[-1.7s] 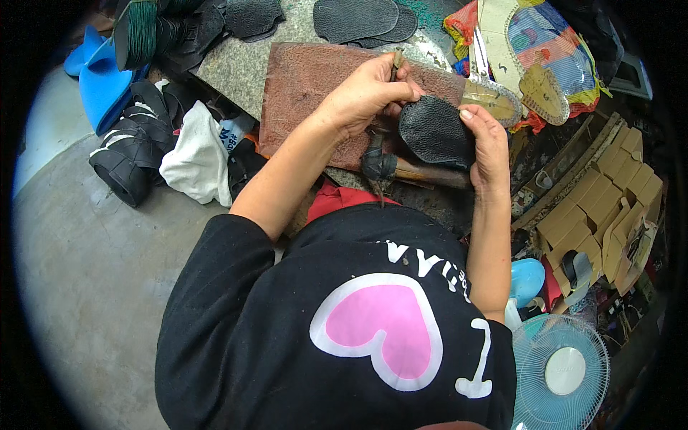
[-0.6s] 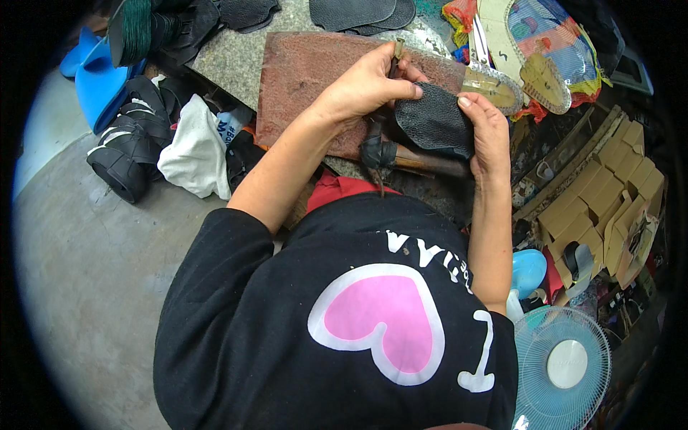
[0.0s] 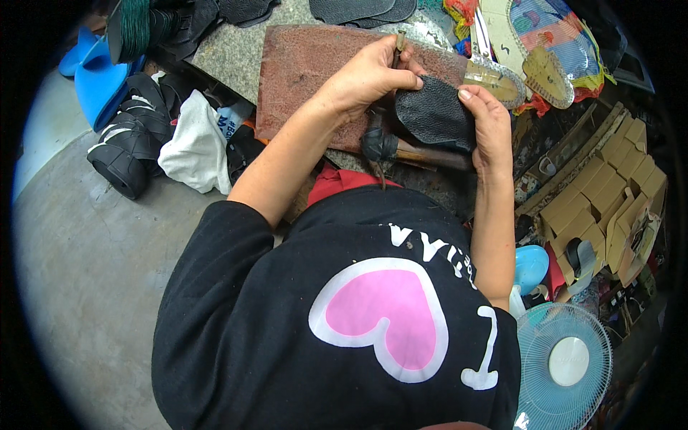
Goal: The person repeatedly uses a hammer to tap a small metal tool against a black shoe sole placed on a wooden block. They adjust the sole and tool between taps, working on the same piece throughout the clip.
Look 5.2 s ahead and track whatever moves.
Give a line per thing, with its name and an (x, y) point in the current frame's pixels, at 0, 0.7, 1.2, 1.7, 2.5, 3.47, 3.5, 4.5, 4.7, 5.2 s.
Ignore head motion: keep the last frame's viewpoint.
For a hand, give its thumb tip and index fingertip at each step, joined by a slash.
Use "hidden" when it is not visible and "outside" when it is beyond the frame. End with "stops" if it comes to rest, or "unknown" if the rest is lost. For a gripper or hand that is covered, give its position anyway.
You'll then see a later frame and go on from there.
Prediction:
black leather shoe piece: (434, 112) (432, 104) (430, 94) (429, 96) (423, 100) stops
wooden-handled claw hammer: (400, 149) (400, 149) (400, 149) (400, 149) (502, 125) (469, 96) (465, 95) (487, 86) (544, 95) (464, 99)
small metal punch tool: (398, 49) (392, 40) (392, 31) (401, 45) (427, 53) (420, 37) (418, 36) (429, 37) (428, 35) (398, 30)
left hand: (422, 82)/(408, 61) (411, 60)/(400, 49) (404, 42)/(404, 37) (406, 51)/(411, 44) (427, 58)/(424, 49) (415, 38)/(417, 32) (411, 34)/(413, 28) (424, 45)/(426, 40) (421, 46)/(424, 38) (406, 35)/(406, 31)
right hand: (460, 91)/(454, 89) (457, 84)/(452, 83) (456, 78)/(453, 78) (454, 77)/(453, 76) (504, 150)/(506, 124) (474, 120)/(487, 94) (467, 119)/(482, 93) (502, 117)/(526, 86) (523, 134)/(555, 105) (464, 128)/(480, 104)

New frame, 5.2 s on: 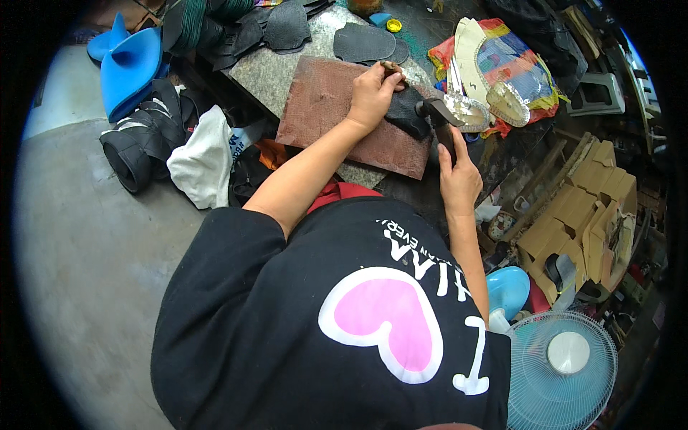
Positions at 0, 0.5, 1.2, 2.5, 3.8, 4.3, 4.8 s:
wooden-handled claw hammer: (442, 126) (437, 137) (402, 159) (508, 101) (459, 118) (400, 156) (400, 153)
small metal punch tool: (394, 72) (385, 71) (384, 75) (425, 79) (418, 78) (401, 72) (402, 74)
left hand: (400, 76)/(400, 73) (391, 73)/(394, 72) (392, 79)/(391, 76) (418, 85)/(420, 80) (415, 85)/(415, 78) (406, 77)/(406, 74) (406, 80)/(406, 76)
right hand: (442, 147)/(454, 128) (435, 156)/(445, 136) (430, 110)/(437, 109) (487, 120)/(500, 100) (456, 129)/(469, 117) (411, 169)/(409, 145) (435, 105)/(442, 101)

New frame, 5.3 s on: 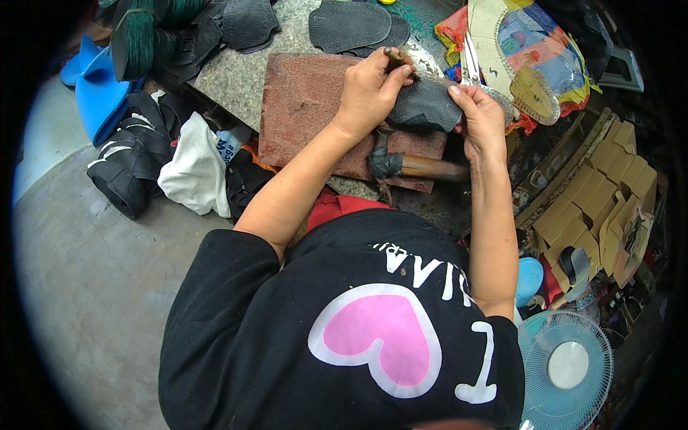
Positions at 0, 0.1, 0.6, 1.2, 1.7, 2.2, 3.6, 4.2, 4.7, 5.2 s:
small metal punch tool: (400, 62) (399, 61) (400, 64) (400, 63) (402, 60) (421, 65) (406, 61) (395, 55) (380, 43) (413, 67)
left hand: (407, 67)/(406, 64) (407, 67)/(406, 63) (405, 69)/(407, 63) (408, 69)/(410, 65) (409, 68)/(410, 62) (424, 76)/(417, 68) (409, 68)/(413, 62) (403, 58)/(407, 56) (392, 46)/(397, 44) (417, 73)/(420, 68)
right hand: (450, 86)/(451, 91) (449, 87)/(451, 90) (447, 88)/(451, 88) (445, 90)/(453, 92) (446, 91)/(452, 91) (422, 169)/(434, 145) (439, 137)/(453, 119) (440, 87)/(442, 99) (444, 95)/(449, 110) (443, 98)/(450, 110)

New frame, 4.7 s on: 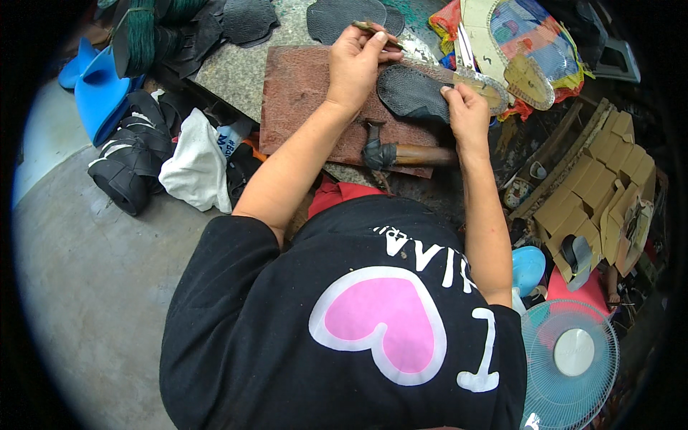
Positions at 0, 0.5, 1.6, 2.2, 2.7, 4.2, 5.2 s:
small metal punch tool: (376, 34) (409, 57) (405, 46) (401, 46) (390, 47) (383, 44) (412, 56)
left hand: (388, 37)/(393, 35) (412, 62)/(415, 57) (414, 72)/(405, 58) (412, 67)/(404, 56) (417, 68)/(400, 54) (398, 52)/(394, 48) (416, 67)/(410, 56)
right hand: (440, 84)/(446, 98) (439, 86)/(447, 98) (441, 83)/(435, 85) (445, 81)/(437, 83) (448, 80)/(436, 82) (436, 79)/(439, 83) (418, 168)/(426, 144)

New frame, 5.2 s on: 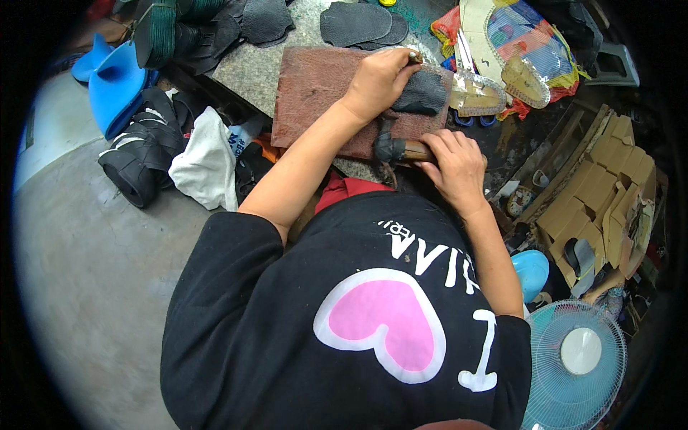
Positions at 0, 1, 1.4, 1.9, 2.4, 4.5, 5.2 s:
wooden-handled claw hammer: (407, 150) (467, 92) (449, 104) (456, 98) (499, 89) (403, 151) (403, 151)
small metal punch tool: (415, 58) (420, 60) (384, 42) (405, 51) (425, 60) (385, 42) (401, 53)
left hand: (419, 69)/(413, 58) (418, 66)/(414, 57) (395, 43)/(399, 43) (412, 57)/(410, 51) (427, 69)/(423, 60) (391, 42)/(393, 40) (408, 55)/(410, 53)
right hand: (422, 164)/(429, 141) (463, 107)/(473, 87) (445, 119)/(457, 104) (462, 110)/(470, 98) (497, 120)/(509, 97) (438, 99)/(429, 81) (439, 82)/(438, 80)

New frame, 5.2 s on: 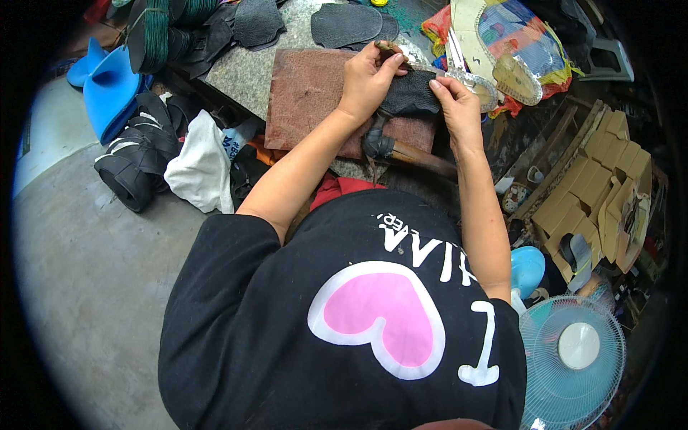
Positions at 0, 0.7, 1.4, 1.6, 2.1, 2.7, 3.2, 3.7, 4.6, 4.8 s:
wooden-handled claw hammer: (396, 150) (396, 150) (401, 148) (455, 117) (490, 95) (425, 142) (407, 156) (407, 156) (410, 153) (482, 119)
small metal punch tool: (391, 54) (399, 58) (408, 58) (419, 57) (424, 66) (401, 55) (405, 59) (406, 50) (425, 62) (426, 59)
left hand: (399, 55)/(401, 53) (407, 62)/(408, 59) (415, 64)/(410, 59) (424, 67)/(416, 61) (425, 74)/(421, 65) (409, 62)/(409, 56) (412, 65)/(412, 61) (410, 55)/(411, 53) (427, 68)/(419, 60) (430, 68)/(423, 60)
right hand: (431, 81)/(430, 79) (429, 83)/(430, 82) (419, 164)/(429, 144) (465, 138)/(473, 120) (497, 127)/(508, 102) (438, 158)/(443, 139) (431, 83)/(437, 84) (428, 81)/(440, 86) (422, 171)/(433, 149) (479, 137)/(484, 117)

